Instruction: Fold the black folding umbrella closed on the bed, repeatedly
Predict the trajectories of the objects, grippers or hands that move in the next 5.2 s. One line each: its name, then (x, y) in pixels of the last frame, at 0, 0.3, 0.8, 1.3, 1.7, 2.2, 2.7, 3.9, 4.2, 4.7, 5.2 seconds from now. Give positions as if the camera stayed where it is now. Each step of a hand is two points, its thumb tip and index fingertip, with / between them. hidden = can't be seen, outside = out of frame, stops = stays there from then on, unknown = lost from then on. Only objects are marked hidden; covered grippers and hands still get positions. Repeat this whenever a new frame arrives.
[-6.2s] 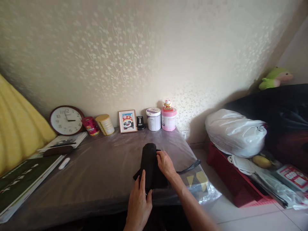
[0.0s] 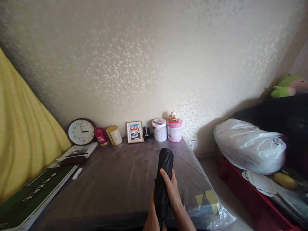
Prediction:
black folding umbrella: (163, 183) (163, 184) (163, 184) (162, 185) (161, 185) (162, 183) (160, 182) (158, 182) (159, 182) (157, 186) (156, 187)
left hand: (161, 226)/(151, 194) (170, 223)/(161, 193) (163, 226)/(152, 192) (163, 225)/(151, 196) (164, 222)/(155, 191) (154, 225)/(150, 191) (157, 204)/(148, 182) (151, 205)/(157, 187) (151, 206)/(156, 187) (151, 212)/(149, 188) (148, 217)/(147, 190)
right hand: (164, 171)/(165, 166) (167, 168)/(162, 167) (163, 170)/(164, 166) (161, 170)/(163, 166) (164, 170)/(162, 167) (160, 171)/(162, 170) (161, 174)/(163, 168) (161, 181)/(161, 185) (155, 178)/(156, 181) (159, 171)/(158, 171) (157, 180)/(151, 175)

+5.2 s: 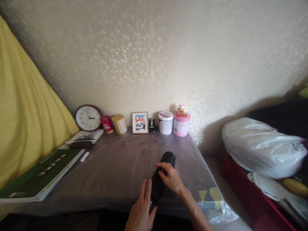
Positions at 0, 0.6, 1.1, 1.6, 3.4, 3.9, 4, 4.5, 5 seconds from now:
black folding umbrella: (160, 179) (162, 177) (162, 176) (155, 175) (160, 166) (166, 170) (167, 171) (169, 171) (175, 175)
left hand: (151, 205)/(151, 180) (148, 205)/(154, 180) (148, 206)/(154, 181) (144, 194)/(142, 179) (146, 202)/(146, 198) unknown
right hand: (161, 173)/(156, 166) (178, 175)/(174, 171) (171, 177)/(166, 173) (185, 174)/(182, 172) unknown

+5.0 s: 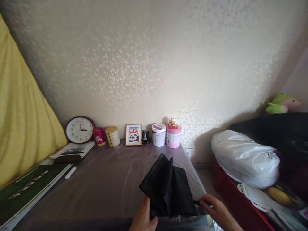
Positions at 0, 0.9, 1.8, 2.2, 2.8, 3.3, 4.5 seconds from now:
left hand: (153, 217)/(151, 191) (154, 216)/(160, 195) (157, 216)/(162, 201) unknown
right hand: (201, 200)/(200, 205) (173, 170)/(176, 169) (162, 170)/(162, 166) (161, 175)/(157, 172) (161, 172)/(158, 174) (170, 161)/(169, 159) (172, 174)/(170, 170)

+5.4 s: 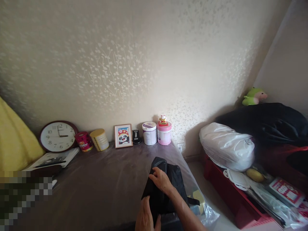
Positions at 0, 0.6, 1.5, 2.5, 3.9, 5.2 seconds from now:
left hand: (152, 214)/(150, 197) (154, 219)/(155, 192) (153, 221)/(153, 190) unknown
right hand: (152, 175)/(151, 170) (149, 183)/(144, 184) (155, 166)/(152, 164) (179, 165)/(178, 168) (160, 159)/(159, 160) (152, 172)/(149, 172)

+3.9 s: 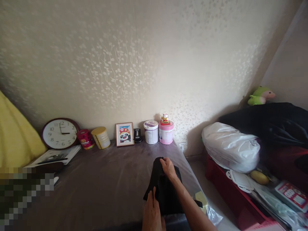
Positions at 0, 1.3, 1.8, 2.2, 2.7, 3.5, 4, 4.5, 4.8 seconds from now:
left hand: (156, 219)/(154, 191) (160, 215)/(160, 188) (153, 220)/(154, 189) (154, 222)/(153, 188) (153, 216)/(152, 186) (154, 216)/(151, 187) (155, 219)/(153, 188) (157, 222)/(154, 190) (156, 221)/(154, 194)
right hand: (162, 159)/(161, 160) (153, 172)/(150, 172) (154, 171)/(150, 173) (162, 158)/(159, 157) (180, 172)/(178, 169) (179, 168)/(179, 171) (176, 162)/(175, 169) (161, 159)/(160, 160) (157, 161)/(157, 162)

